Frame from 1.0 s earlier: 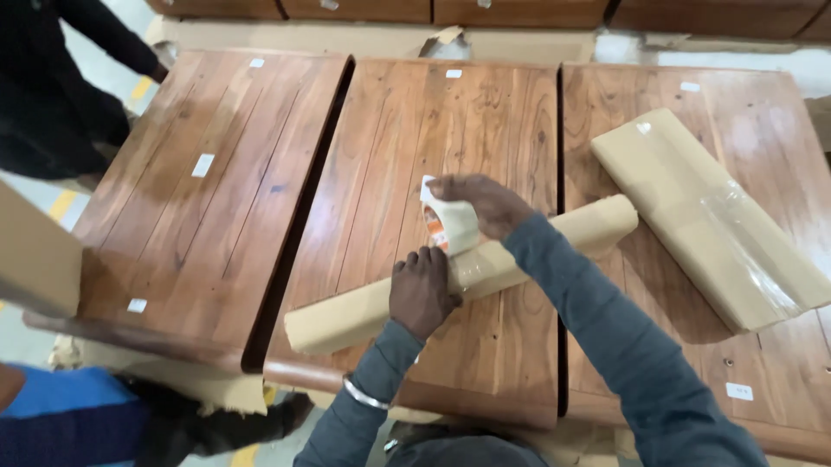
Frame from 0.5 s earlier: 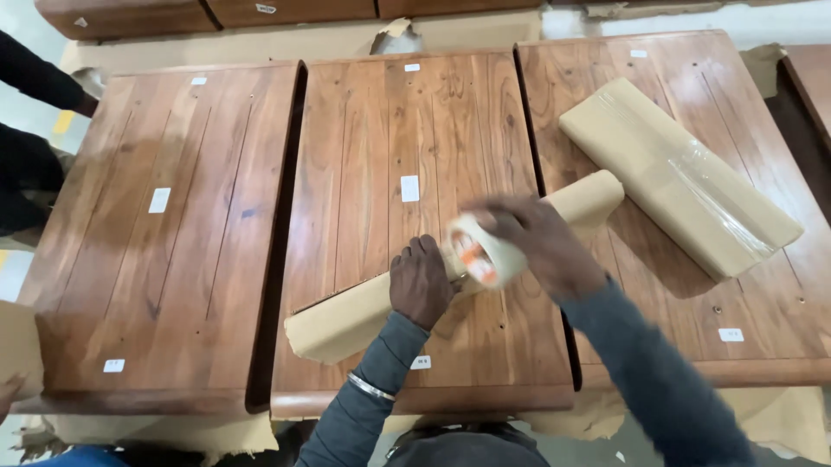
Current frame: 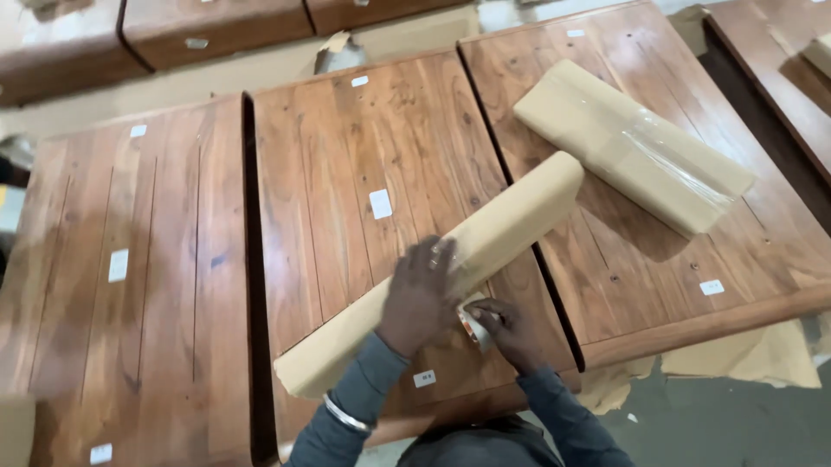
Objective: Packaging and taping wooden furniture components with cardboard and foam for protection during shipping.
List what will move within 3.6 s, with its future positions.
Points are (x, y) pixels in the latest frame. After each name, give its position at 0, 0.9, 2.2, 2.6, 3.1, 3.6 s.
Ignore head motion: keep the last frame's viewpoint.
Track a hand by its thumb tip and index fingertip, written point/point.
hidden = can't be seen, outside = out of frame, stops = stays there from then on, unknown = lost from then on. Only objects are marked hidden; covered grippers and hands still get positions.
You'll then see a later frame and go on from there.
long cardboard-wrapped package: (441, 270) (426, 262) (424, 257) (419, 255) (424, 283) (438, 295)
clear tape roll with orange core: (474, 324) (465, 336) (454, 181) (450, 195) (453, 208) (466, 216)
left hand: (465, 296)/(449, 248) (472, 293)/(469, 290) (474, 291)/(464, 285) (445, 324)/(445, 316) (476, 310)/(470, 307) (503, 336)/(497, 310)
right hand: (476, 311)/(469, 309) (472, 310)/(470, 300) (427, 206)/(414, 198) (422, 211)/(415, 207) (422, 230)/(422, 228) (439, 234)/(439, 228)

